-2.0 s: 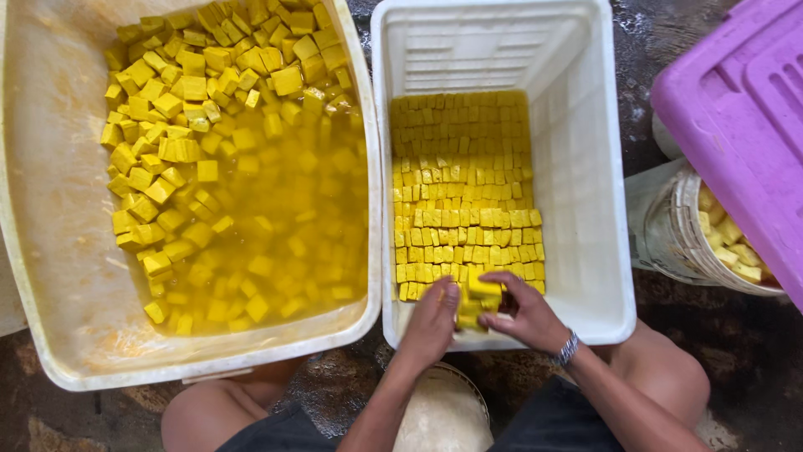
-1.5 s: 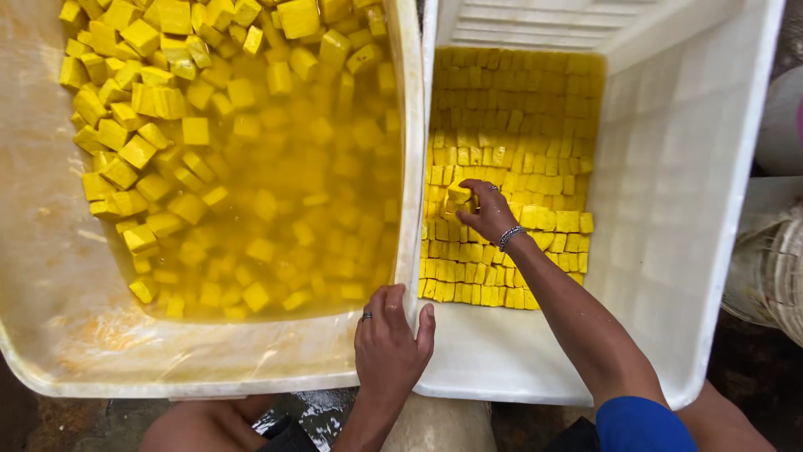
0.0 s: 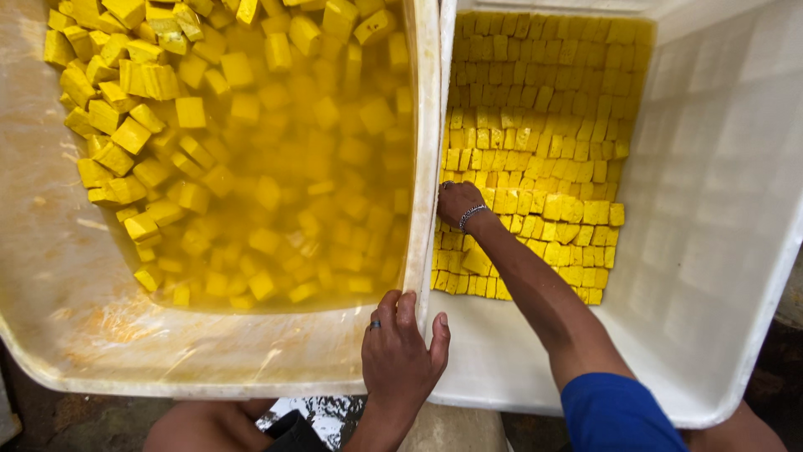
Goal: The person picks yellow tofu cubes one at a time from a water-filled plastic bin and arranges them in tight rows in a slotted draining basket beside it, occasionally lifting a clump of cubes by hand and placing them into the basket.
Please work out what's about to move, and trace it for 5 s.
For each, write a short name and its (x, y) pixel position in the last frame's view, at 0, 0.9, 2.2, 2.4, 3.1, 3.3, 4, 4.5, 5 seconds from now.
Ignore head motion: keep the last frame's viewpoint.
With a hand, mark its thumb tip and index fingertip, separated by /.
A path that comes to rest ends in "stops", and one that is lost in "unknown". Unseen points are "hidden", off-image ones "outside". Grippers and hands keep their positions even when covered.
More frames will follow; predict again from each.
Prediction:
bunch of yellow tofu cubes: hidden hidden hidden hidden hidden outside (303, 32) (279, 50) (220, 82)
left hand: (439, 316)/(408, 292) (427, 314)/(396, 292) (448, 300)/(416, 268) (457, 310)/(423, 265) (402, 287)/(399, 252) (398, 286)/(397, 255) (406, 286)/(403, 254) (437, 297)/(424, 265) (460, 300)/(460, 278)
right hand: (433, 204)/(437, 189) (474, 278)/(460, 265) (572, 103)/(574, 83) (447, 72)/(440, 62) outside (299, 5)/outside (322, 60)/(297, 34) (306, 73)/(266, 46) (246, 102)/(211, 76)

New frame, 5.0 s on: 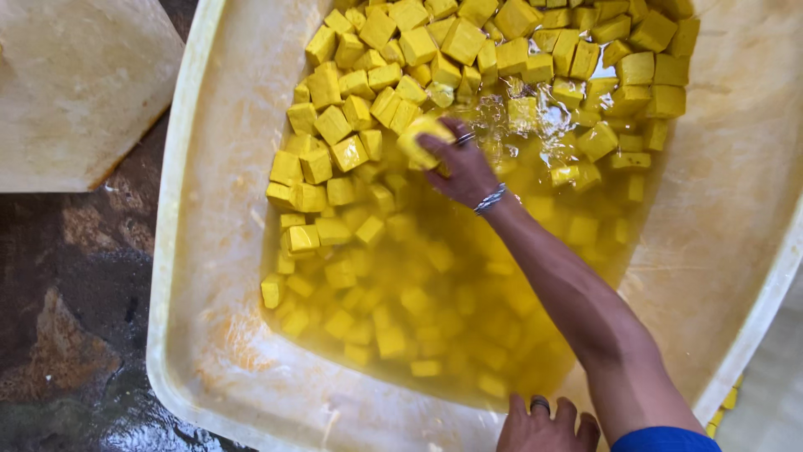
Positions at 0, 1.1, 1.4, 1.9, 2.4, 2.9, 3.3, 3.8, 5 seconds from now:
bunch of yellow tofu cubes: (425, 143) (509, 210) outside (683, 359) (644, 346) (649, 353) (656, 358) (655, 350) hidden
left hand: (585, 448)/(577, 418) outside/(585, 420) (655, 447)/(632, 377) (688, 353)/(699, 306) (674, 349)/(687, 302) (671, 348)/(684, 301) (674, 350)/(689, 301) (684, 337)/(693, 293) outside/(588, 401)
right hand: (433, 167)/(426, 137) (506, 250)/(527, 165) outside (688, 364)/(671, 345) (645, 359)/(646, 339) (658, 353)/(651, 338) (674, 357)/(670, 358) (657, 350)/(649, 346) (561, 202)/(559, 186)

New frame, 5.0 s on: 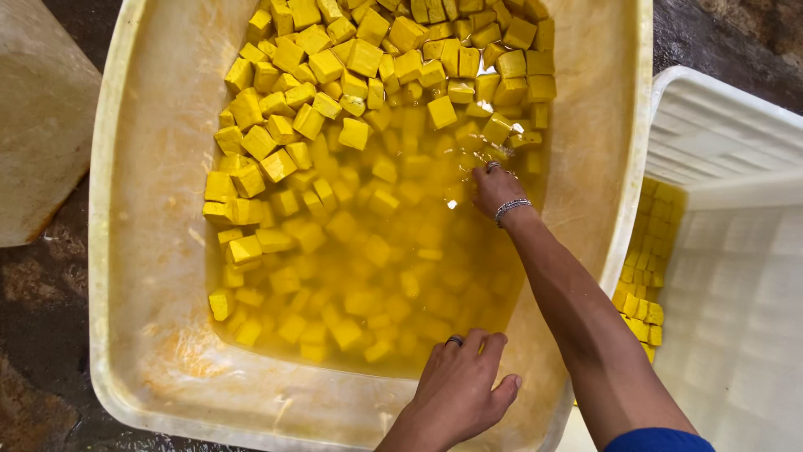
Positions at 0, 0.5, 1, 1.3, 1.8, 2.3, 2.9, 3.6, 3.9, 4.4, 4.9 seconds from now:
bunch of yellow tofu cubes: hidden hidden (410, 198) (376, 210) (365, 235) (383, 210) (365, 200) (351, 213) (326, 219) (311, 229) (331, 222)
left hand: (520, 382)/(503, 341) (530, 389)/(517, 352) (527, 374)/(513, 343) (497, 325)/(489, 313) (516, 335)/(508, 315) (525, 340)/(519, 322) (524, 341)/(520, 325) (510, 318)/(502, 306) (512, 325)/(506, 310) (519, 330)/(514, 313) (482, 307)/(474, 291)
right hand: (476, 187)/(473, 174) (463, 208)/(443, 196) (416, 216)/(411, 195) (387, 213)/(365, 201) (379, 249)/(365, 227) (363, 224)/(389, 194) (353, 211)/(371, 177) (327, 228)/(363, 193) (318, 227)/(322, 201) (321, 246)/(299, 216) (312, 241)/(345, 196)

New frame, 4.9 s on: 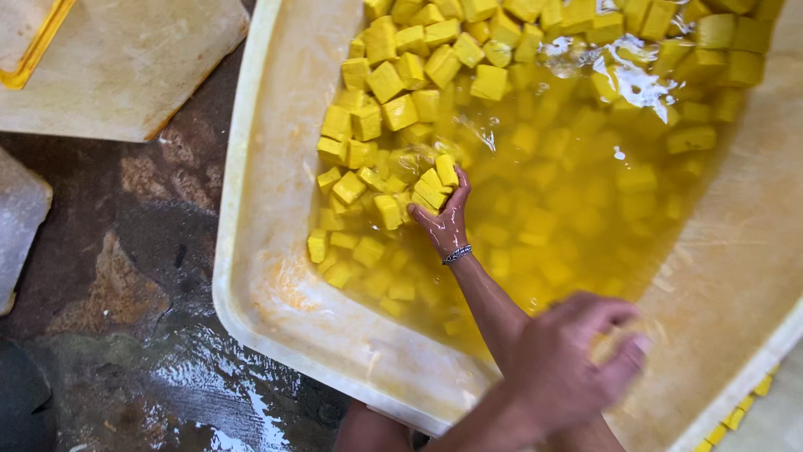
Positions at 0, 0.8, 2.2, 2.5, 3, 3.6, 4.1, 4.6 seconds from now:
bunch of yellow tofu cubes: (434, 185) outside outside outside outside outside outside (762, 341)
left hand: (633, 337)/(621, 314) (702, 447)/(698, 412) outside outside outside outside outside (710, 412)/(731, 354)
right hand: (410, 202)/(455, 159) outside outside outside outside outside outside (726, 351)/(788, 326)

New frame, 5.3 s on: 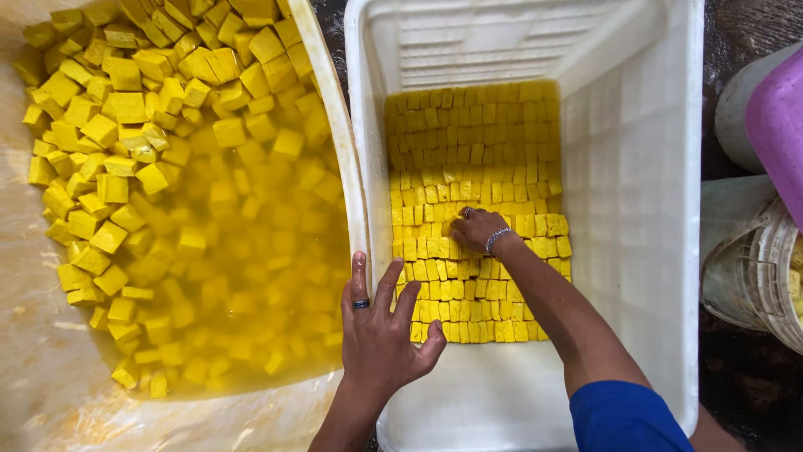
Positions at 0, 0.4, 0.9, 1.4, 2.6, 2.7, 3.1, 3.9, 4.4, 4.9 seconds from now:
bunch of yellow tofu cubes: hidden hidden hidden hidden (252, 131) (249, 133) (243, 127) (246, 174) (211, 195) (207, 223)
left hand: (429, 323)/(412, 285) (437, 315)/(416, 279) (423, 302)/(414, 272) (331, 326)/(326, 294) (343, 332)/(340, 304) (346, 335)/(343, 307) (343, 330)/(340, 303) (310, 309)/(316, 289) (284, 296)/(291, 278) (284, 298)/(288, 277)
right hand: (452, 235)/(449, 223) (455, 232)/(450, 223) (412, 151)/(405, 142) (333, 158)/(339, 140) (269, 144)/(246, 129) (268, 140)/(244, 132) (270, 136)/(240, 127) (280, 190)/(237, 163) (214, 214)/(204, 173) (237, 226)/(181, 218)

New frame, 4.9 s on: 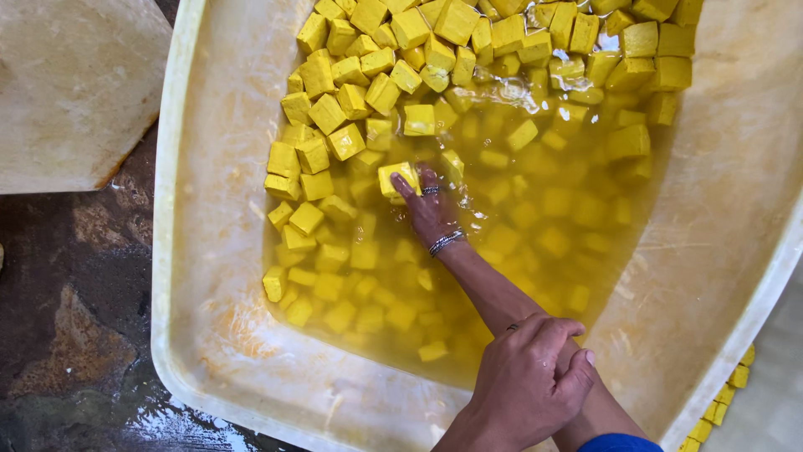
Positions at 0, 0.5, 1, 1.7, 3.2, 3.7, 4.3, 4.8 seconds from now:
bunch of yellow tofu cubes: (399, 181) (404, 166) (458, 160) (616, 349) outside outside (689, 300) (576, 285)
left hand: (587, 358)/(576, 327) (591, 359)/(579, 324) (503, 288)/(492, 268) (533, 331)/(565, 293) outside outside (671, 409)/(677, 378) (656, 417)/(658, 389)
right hand: (417, 196)/(387, 166) (423, 180)/(409, 147) (440, 177)/(483, 134) (606, 403)/(685, 381) outside outside (657, 314)/(717, 286) (588, 294)/(570, 275)

